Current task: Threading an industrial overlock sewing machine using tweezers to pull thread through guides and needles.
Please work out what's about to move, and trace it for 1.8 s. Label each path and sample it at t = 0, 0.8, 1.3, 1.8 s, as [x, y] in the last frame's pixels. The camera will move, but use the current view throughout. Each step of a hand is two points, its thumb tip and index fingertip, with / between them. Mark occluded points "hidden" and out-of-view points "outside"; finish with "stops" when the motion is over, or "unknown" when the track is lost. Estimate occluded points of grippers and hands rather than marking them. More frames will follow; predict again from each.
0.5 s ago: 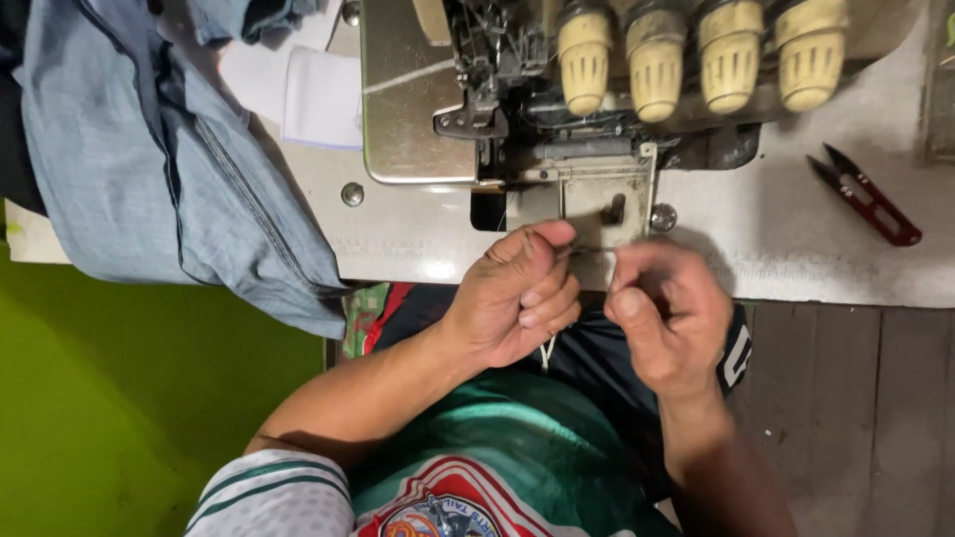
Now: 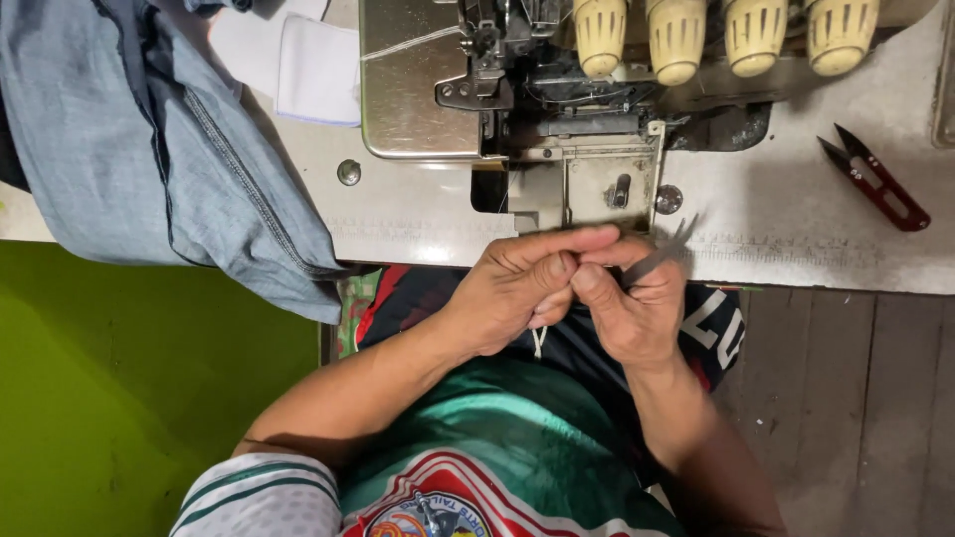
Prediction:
metal tweezers: [657, 257] [522, 185] [554, 210] [597, 223]
shiny metal sewing machine cover plate: [412, 81] [412, 81] [298, 60] [296, 78]
left hand: [566, 258]/[595, 234] [508, 243]/[525, 242] [377, 130]/[395, 123] [519, 225]/[550, 187]
right hand: [573, 266]/[576, 253] [514, 192]/[491, 167] [540, 224]/[523, 161] [533, 237]/[527, 196]

